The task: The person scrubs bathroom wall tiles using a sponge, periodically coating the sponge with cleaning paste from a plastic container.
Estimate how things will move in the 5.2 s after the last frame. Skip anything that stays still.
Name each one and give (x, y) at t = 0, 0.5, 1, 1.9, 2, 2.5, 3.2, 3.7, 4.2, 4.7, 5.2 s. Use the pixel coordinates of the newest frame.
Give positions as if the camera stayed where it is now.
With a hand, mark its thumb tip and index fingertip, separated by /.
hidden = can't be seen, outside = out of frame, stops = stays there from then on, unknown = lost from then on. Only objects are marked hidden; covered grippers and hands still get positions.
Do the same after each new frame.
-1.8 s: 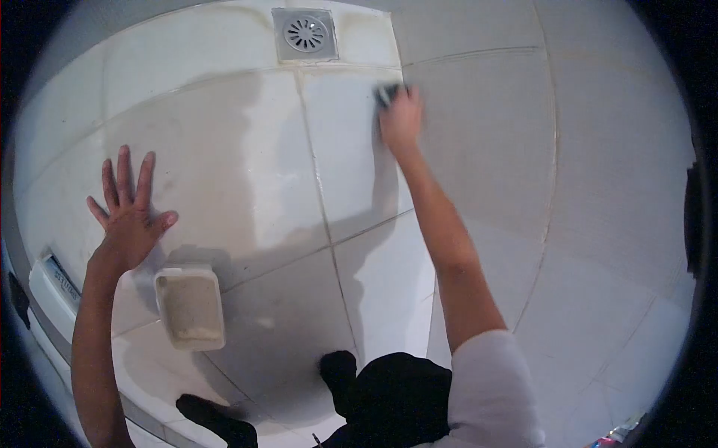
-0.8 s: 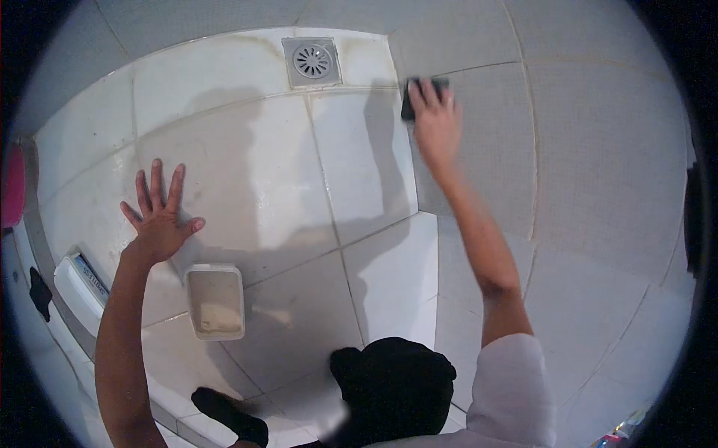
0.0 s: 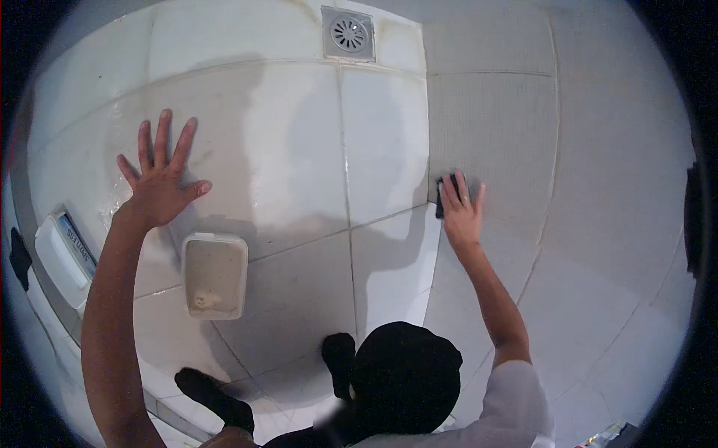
dark green scouring sponge: (450, 195) (470, 175) (498, 123) (529, 137) (479, 195) (476, 212) (515, 177) (452, 208) (526, 220) (602, 173) (463, 188)
right hand: (446, 196)/(444, 177) (476, 174)/(470, 150) (495, 144)/(492, 121) (537, 163)/(533, 131) (491, 198)/(484, 171) (484, 218)/(477, 191) (509, 199)/(505, 171) (461, 225)/(449, 203) (515, 242)/(523, 208) (559, 171)/(585, 147) (451, 207)/(454, 176)

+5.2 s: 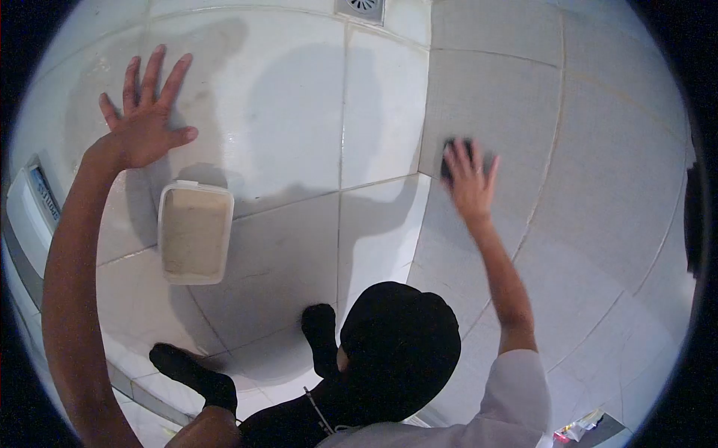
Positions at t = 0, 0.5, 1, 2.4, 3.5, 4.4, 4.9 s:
dark green scouring sponge: (455, 160) (430, 166) (409, 84) (567, 229) (622, 222) (632, 236) (615, 189)
left hand: (182, 139)/(186, 63) (182, 140)/(184, 64) (188, 145)/(183, 64) (185, 149)/(182, 59) (187, 156)/(177, 61) stops
right hand: (442, 179)/(448, 148) (420, 178)/(421, 153) (407, 92)/(421, 70) (558, 239)/(567, 215) (610, 233)/(624, 208) (613, 241)/(630, 217) (605, 206)/(618, 185)

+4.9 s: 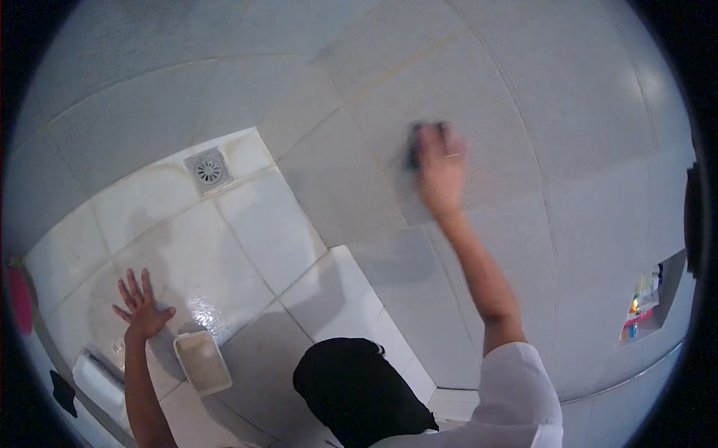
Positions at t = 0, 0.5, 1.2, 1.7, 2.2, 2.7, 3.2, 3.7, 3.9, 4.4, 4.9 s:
dark green scouring sponge: (426, 146) (471, 96) (446, 119) (397, 60) (481, 4) (572, 65) (504, 58) (567, 175) (502, 169) outside (268, 152)
right hand: (430, 166)/(425, 140) (475, 118)/(470, 85) (463, 133)/(460, 101) (408, 74)/(406, 44) (476, 23)/outside (565, 85)/(575, 52) (500, 86)/(511, 46) (562, 195)/(575, 165) (503, 184)/(500, 153) outside (276, 151)/(267, 139)

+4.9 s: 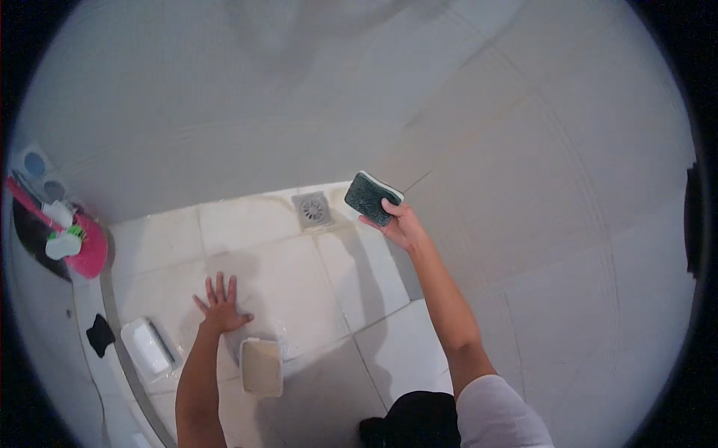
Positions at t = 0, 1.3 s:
dark green scouring sponge: (372, 198) (322, 335)
white plastic tub of cleaning paste: (261, 367) (272, 381)
left hand: (255, 321)/(230, 278) (247, 371)/(239, 359)
right hand: (380, 198)/(372, 187) (318, 353)/(327, 325)

